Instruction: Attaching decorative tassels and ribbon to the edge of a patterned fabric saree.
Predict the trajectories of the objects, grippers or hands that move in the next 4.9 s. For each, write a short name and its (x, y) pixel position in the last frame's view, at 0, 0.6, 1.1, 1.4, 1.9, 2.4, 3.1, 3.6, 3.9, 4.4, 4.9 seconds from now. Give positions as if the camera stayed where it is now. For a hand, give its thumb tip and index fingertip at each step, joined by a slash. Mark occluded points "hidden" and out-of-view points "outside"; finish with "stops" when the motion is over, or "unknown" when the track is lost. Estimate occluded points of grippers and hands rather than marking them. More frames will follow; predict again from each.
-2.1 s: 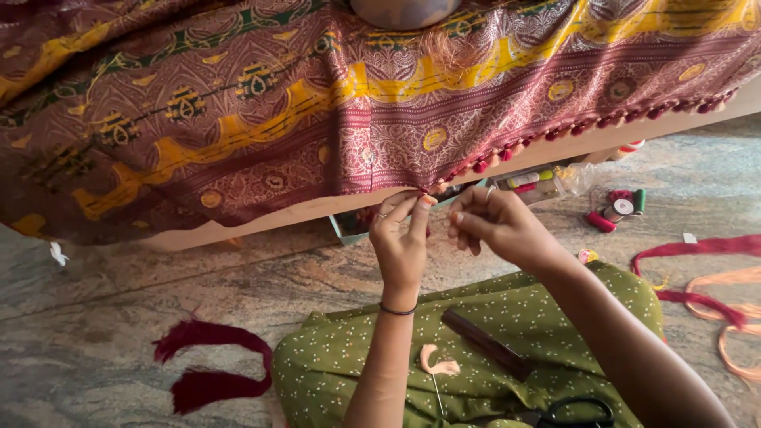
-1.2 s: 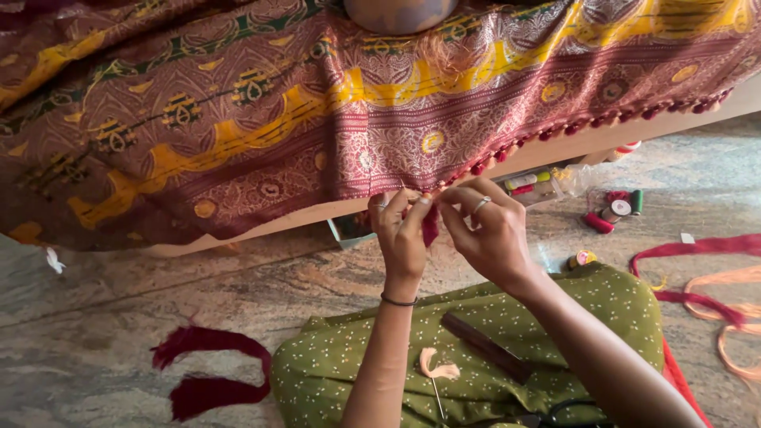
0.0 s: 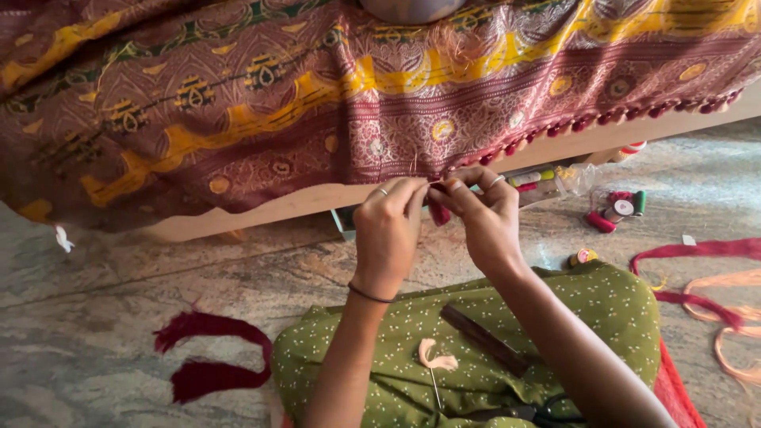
left hand: (423, 187)/(422, 181) (432, 194)/(431, 184) (429, 185)/(425, 182) (425, 185)/(424, 188) (415, 180)/(412, 182) (440, 192)/(443, 188) (433, 182)/(427, 174) (426, 184)/(424, 185) (413, 181)/(409, 182) (421, 171)/(446, 202) (406, 188)/(429, 207)
right hand: (454, 181)/(452, 185) (448, 182)/(447, 186) (442, 192)/(438, 179) (441, 193)/(439, 183) (454, 192)/(455, 191) (456, 188)/(455, 186) (451, 180)/(440, 165) (450, 191)/(445, 184) (458, 190)/(459, 187) (466, 164)/(465, 166) (456, 190)/(455, 190)

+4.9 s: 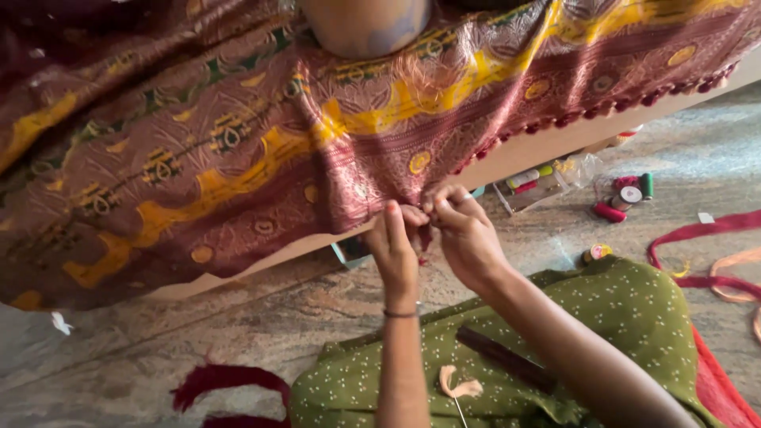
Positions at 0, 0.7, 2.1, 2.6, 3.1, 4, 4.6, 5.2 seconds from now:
black-handled scissors: (564, 426) (569, 424) (527, 284) (527, 286) (529, 283) (550, 226) (534, 231) (528, 240)
short crimson thread bundle: (424, 235) (431, 220) (440, 242) (446, 244) (425, 228) (429, 266) stops
left hand: (389, 207)/(416, 221) (437, 202)/(407, 216) (399, 219)/(400, 221) (400, 221)/(401, 223) (389, 210)/(379, 207) (413, 228)/(430, 228) stops
right hand: (441, 199)/(439, 199) outside/(602, 424) (554, 311)/(563, 319) (554, 314)/(563, 322) (549, 309)/(561, 317) (580, 272)/(600, 238) (556, 267)/(576, 235) (552, 277)/(577, 240)

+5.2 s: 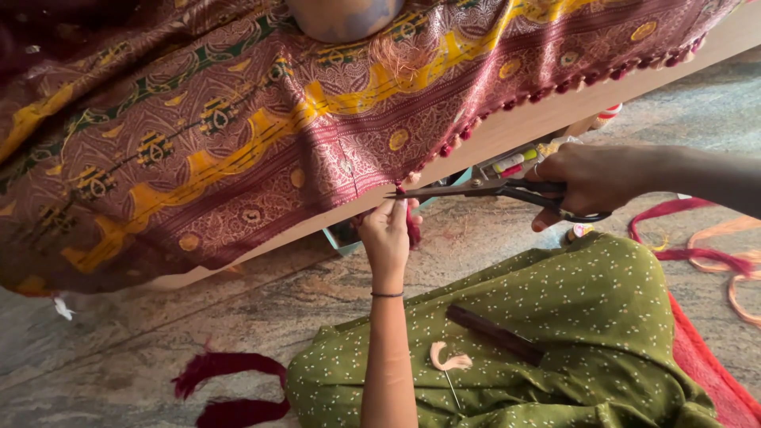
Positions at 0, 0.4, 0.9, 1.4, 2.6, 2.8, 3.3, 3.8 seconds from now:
black-handled scissors: (499, 188) (566, 222) (554, 382) stops
short crimson thread bundle: (411, 227) (407, 229) (416, 231) (422, 261) (542, 254) (562, 253) stops
left hand: (400, 199)/(412, 202) (393, 199)/(403, 200) (402, 210)/(416, 208) (378, 221)/(387, 219) (374, 133)/(400, 128) (378, 146)/(398, 139) (411, 162)/(430, 163) (405, 162)/(422, 161)
right hand: (530, 234)/(553, 199) (573, 260)/(584, 245) (544, 344)/(540, 333) (471, 293)/(477, 298) (447, 196)/(451, 164) (478, 307)/(486, 294) (567, 72)/(511, 88) (602, 70)/(587, 68)

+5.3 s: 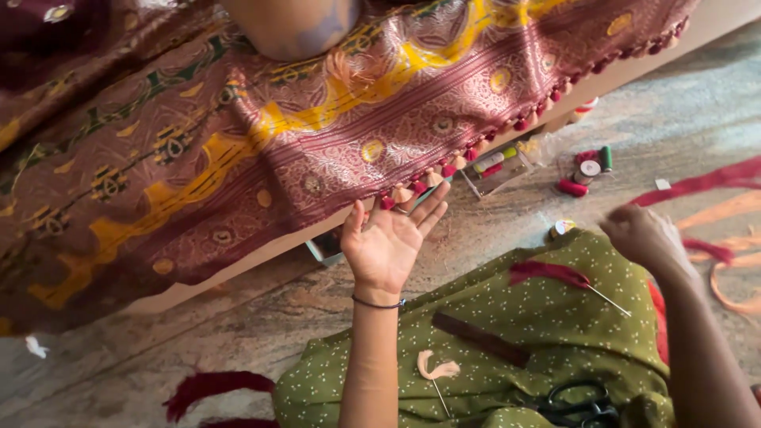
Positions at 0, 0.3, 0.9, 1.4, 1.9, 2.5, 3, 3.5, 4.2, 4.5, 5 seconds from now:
dark brown comb: (480, 339) (480, 339) (480, 339) (480, 339) (480, 339) (480, 339) (480, 339) (480, 339) (524, 352) (643, 233) (661, 239)
short crimson thread bundle: (548, 273) (548, 273) (497, 309) (430, 392) stops
long peach thread skein: (731, 266) (731, 266) (731, 266) (731, 266) (731, 266) outside outside outside (647, 251) (608, 261) (605, 283)
left hand: (353, 203)/(395, 193) (364, 201)/(403, 185) (364, 318)/(367, 297) (373, 320)/(375, 305) (402, 283)/(409, 273) (448, 284)/(453, 276) (679, 291)/(680, 219) (595, 279)/(600, 293) (521, 251)/(517, 253) (498, 268)/(497, 272) (492, 286)/(493, 277)
right hand: (602, 222)/(612, 221) (615, 282)/(625, 278) (485, 349)/(472, 344) (487, 366)/(490, 364) (713, 298)/(714, 297) (714, 273)/(716, 270) (719, 257)/(704, 251) outside (551, 368)/(530, 327) (660, 250)/(662, 248) (687, 253)/(687, 252)

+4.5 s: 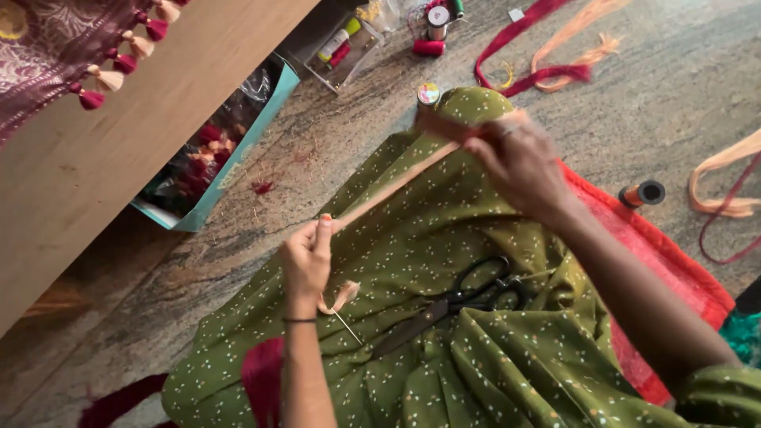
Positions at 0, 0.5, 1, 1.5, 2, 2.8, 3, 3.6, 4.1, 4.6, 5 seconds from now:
dark brown comb: (458, 128) (495, 128) (400, 213) (497, 129) (513, 110) (476, 160) (500, 122) (472, 266) stops
long peach thread skein: (410, 176) (419, 188) (406, 189) (413, 183) (418, 182) (410, 185) (408, 190) (409, 205) (316, 296) (297, 346) (298, 351)
left hand: (329, 219)/(336, 223) (332, 242)/(334, 230) (329, 243)/(328, 233) (334, 247)/(331, 234) (341, 257)/(337, 242) (333, 263)/(332, 249) (326, 269)/(327, 256) (313, 276)/(310, 255) (221, 348)/(218, 327) outside outside
right hand: (472, 143)/(476, 139) (519, 137)/(521, 134) (428, 223)/(415, 205) (497, 138)/(492, 134) (531, 122)/(531, 117) (478, 169)/(467, 157) (517, 128)/(512, 125) (354, 270)/(339, 244) (369, 277)/(366, 277) (383, 263)/(384, 266) (366, 288)/(366, 283)

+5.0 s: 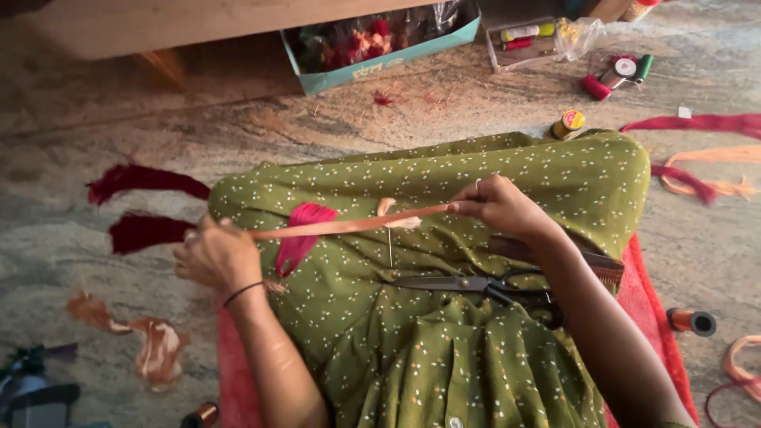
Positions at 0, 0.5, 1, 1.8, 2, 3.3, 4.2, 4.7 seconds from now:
long peach thread skein: (351, 225) (314, 236) (324, 235) (329, 229) (322, 231) (300, 212) (313, 212) (317, 222)
long steel needle: hidden hidden hidden hidden hidden hidden (473, 159) (483, 170)
left hand: (222, 220)/(215, 218) (442, 220)/(438, 211) (450, 215)/(435, 218) (444, 214)/(450, 205) (439, 198)/(440, 189) (390, 145)/(392, 136) (429, 165)/(430, 163) (436, 171)/(437, 167)
right hand: (455, 209)/(453, 207) (440, 235)/(439, 233) (450, 229)/(443, 225) (456, 217)/(452, 216) (456, 203)/(450, 200) (536, 34)/(534, 36) (470, 159)/(476, 161) (478, 173)/(483, 177)

